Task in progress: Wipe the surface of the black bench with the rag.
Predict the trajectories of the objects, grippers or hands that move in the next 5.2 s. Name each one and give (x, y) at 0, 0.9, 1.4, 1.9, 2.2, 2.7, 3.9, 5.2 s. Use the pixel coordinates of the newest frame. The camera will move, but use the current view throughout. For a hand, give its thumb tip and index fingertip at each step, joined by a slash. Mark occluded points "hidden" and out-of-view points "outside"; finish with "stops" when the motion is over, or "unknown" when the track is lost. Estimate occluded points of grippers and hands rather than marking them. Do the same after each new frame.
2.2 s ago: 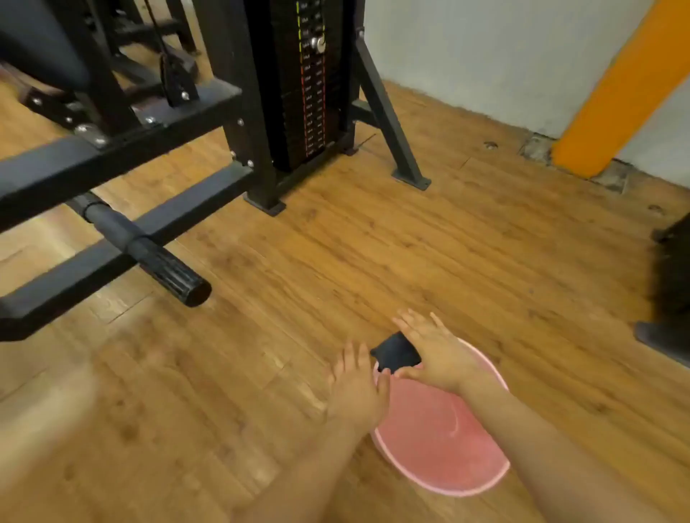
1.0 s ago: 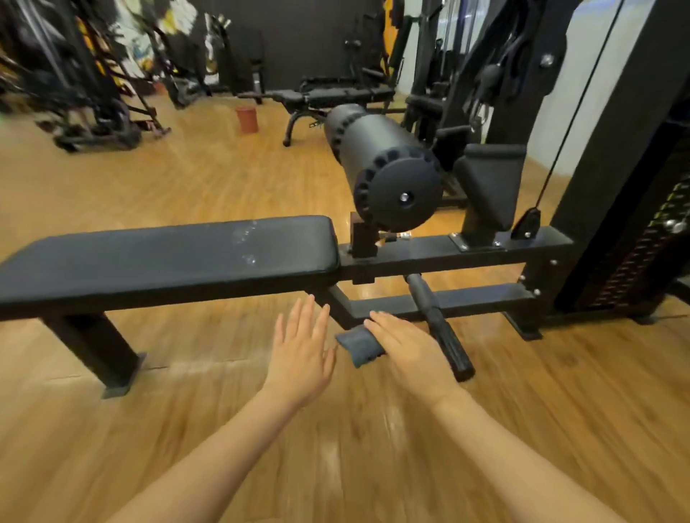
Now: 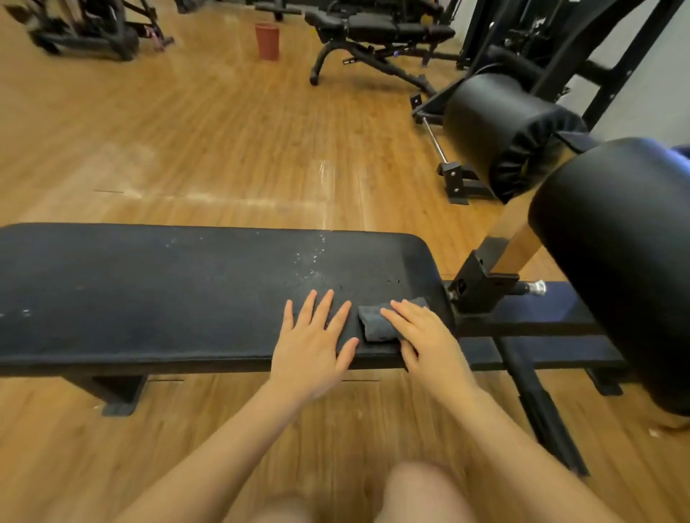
dark gray rag: (382, 322) (406, 321) (403, 303) (400, 250) (415, 291) (424, 312) (409, 267) (380, 238)
left hand: (352, 338)/(339, 314) (355, 337)/(348, 298) (354, 319)/(344, 284) (348, 322)/(342, 289) (348, 322)/(343, 283) (350, 322)/(342, 291) (346, 325)/(340, 302) (345, 318)/(344, 282)
right hand: (406, 337)/(386, 307) (420, 326)/(398, 294) (409, 308)/(403, 282) (410, 254)/(400, 237) (407, 294)/(413, 270) (423, 293)/(411, 273) (408, 248)/(394, 233) (388, 235)/(372, 222)

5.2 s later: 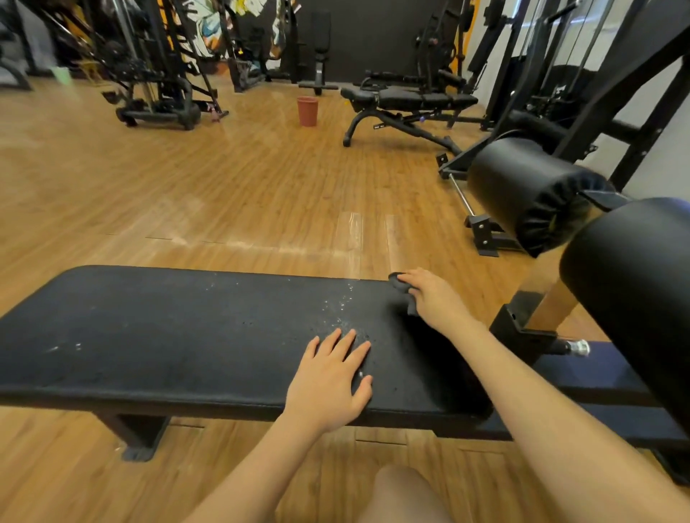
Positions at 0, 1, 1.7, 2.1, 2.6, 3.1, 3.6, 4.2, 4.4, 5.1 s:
dark gray rag: (406, 289) (397, 391) (390, 291) (380, 299) (373, 395) (379, 291) (363, 346) (375, 298) (362, 283) (347, 402)
left hand: (371, 370)/(370, 332) (368, 369)/(368, 333) (293, 375)/(281, 363) (290, 384)/(279, 361) (292, 382)/(281, 359) (291, 384)/(283, 358) (291, 383)/(281, 359) (292, 384)/(284, 359) stops
right hand: (415, 286)/(399, 273) (406, 400)/(388, 373) (395, 291)/(386, 280) (384, 302)/(380, 288) (379, 401)/(362, 384) (378, 285)/(373, 279) (362, 349)/(354, 325) (377, 287)/(367, 281) (361, 280)/(359, 272) (348, 395)/(324, 377)

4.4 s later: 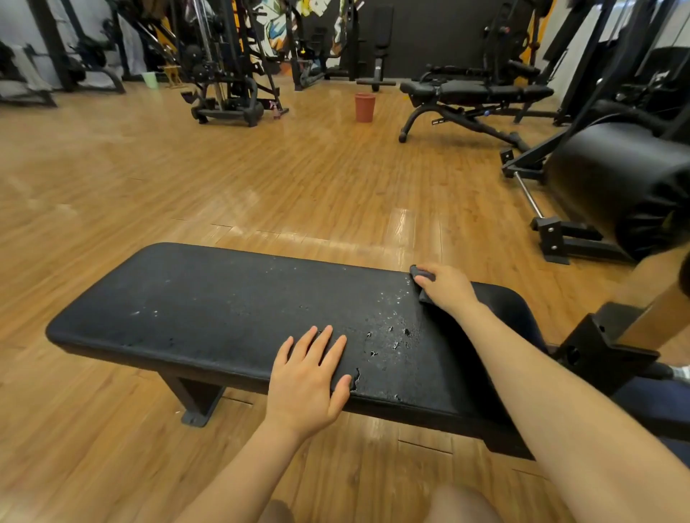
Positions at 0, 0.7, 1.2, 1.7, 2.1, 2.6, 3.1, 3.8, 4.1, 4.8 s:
dark gray rag: (420, 278) (404, 397) (401, 402) (405, 284) (403, 285) (372, 395) (390, 276) (341, 379) (373, 282) (313, 373)
left hand: (345, 374)/(337, 346) (342, 376)/(335, 350) (347, 372)/(338, 340) (317, 383)/(290, 351) (311, 392)/(289, 355) (315, 387)/(293, 329) (316, 380)/(292, 332) (315, 380)/(293, 330) (314, 387)/(296, 337) (312, 383)/(291, 331)
right hand: (420, 274)/(417, 266) (405, 391)/(381, 369) (408, 421)/(387, 391) (407, 282)/(395, 271) (407, 287)/(395, 274) (379, 400)/(349, 382) (397, 281)/(386, 275) (351, 380)/(325, 360) (378, 283)/(367, 270) (322, 374)/(299, 356)

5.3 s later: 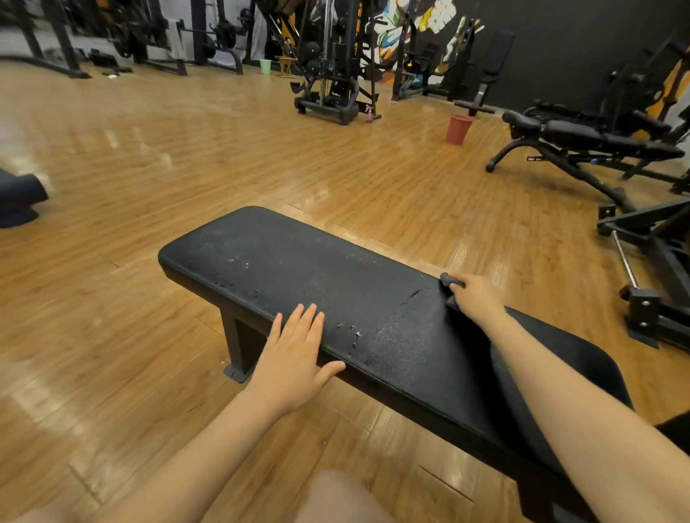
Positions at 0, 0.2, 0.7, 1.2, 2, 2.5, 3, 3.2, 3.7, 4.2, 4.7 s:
dark gray rag: (450, 286) (411, 287) (363, 359) (415, 275) (344, 359) (406, 270) (337, 324) (330, 347) (378, 281) (348, 282) (327, 320)
left hand: (347, 353)/(324, 300) (343, 353)/(324, 300) (341, 350)/(324, 299) (339, 350)/(323, 300) (334, 357)/(322, 303) (335, 357)/(324, 303) (326, 361)/(314, 303) (320, 364)/(307, 304) (318, 347)/(300, 292) (323, 355)/(301, 293) (301, 340)/(269, 286)
right hand: (454, 285)/(448, 274) (418, 291)/(411, 275) (369, 363)/(344, 341) (424, 279)/(414, 267) (358, 367)/(336, 350) (414, 272)/(406, 261) (346, 325)/(328, 304) (338, 347)/(317, 331) (387, 285)/(373, 273) (351, 288)/(344, 269) (339, 321)/(320, 304)

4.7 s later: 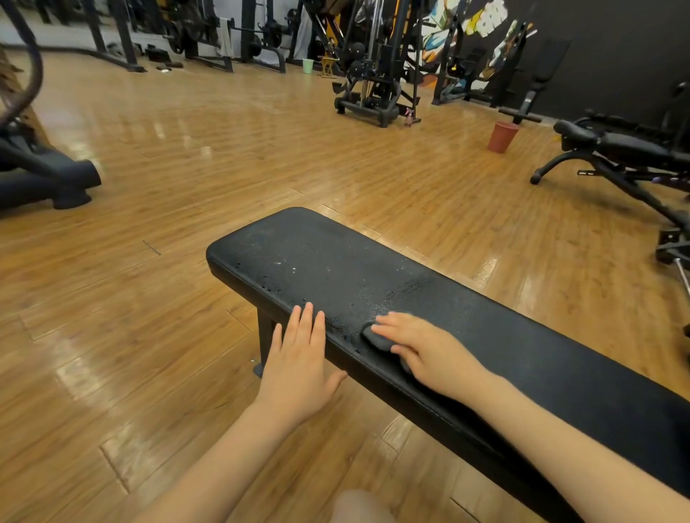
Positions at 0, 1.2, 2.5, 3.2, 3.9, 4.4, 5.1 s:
dark gray rag: (378, 339) (366, 330) (375, 296) (332, 320) (394, 260) (320, 316) (390, 252)
left hand: (350, 358)/(320, 297) (328, 361)/(321, 302) (340, 356)/(303, 296) (351, 349)/(293, 295) stops
right hand: (392, 341)/(370, 320) (379, 325)/(358, 307) (387, 299)/(369, 284) (342, 319)/(320, 297) (403, 261)/(391, 250) (328, 311)/(306, 291) (397, 253)/(389, 244)

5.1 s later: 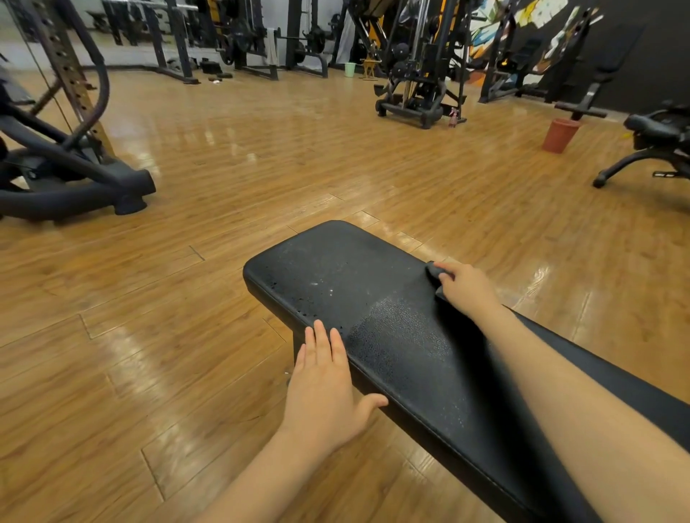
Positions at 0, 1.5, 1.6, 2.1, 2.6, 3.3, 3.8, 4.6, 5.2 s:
dark gray rag: (437, 274) (394, 277) (365, 299) (357, 332) (394, 266) (349, 322) (386, 262) (337, 290) (353, 266)
left hand: (388, 385)/(331, 317) (378, 377)/(311, 314) (378, 377)/(311, 315) (375, 375)/(305, 315) (375, 375)/(306, 313) (366, 367)/(297, 306) (366, 364)/(301, 301) (356, 360)/(287, 303) (356, 359)/(290, 299)
right hand: (444, 275)/(436, 264) (398, 280)/(392, 263) (373, 303)/(361, 281) (365, 336)/(345, 314) (400, 271)/(393, 255) (358, 326)/(339, 305) (391, 264)/(385, 251) (345, 292)/(332, 273) (360, 269)/(351, 252)

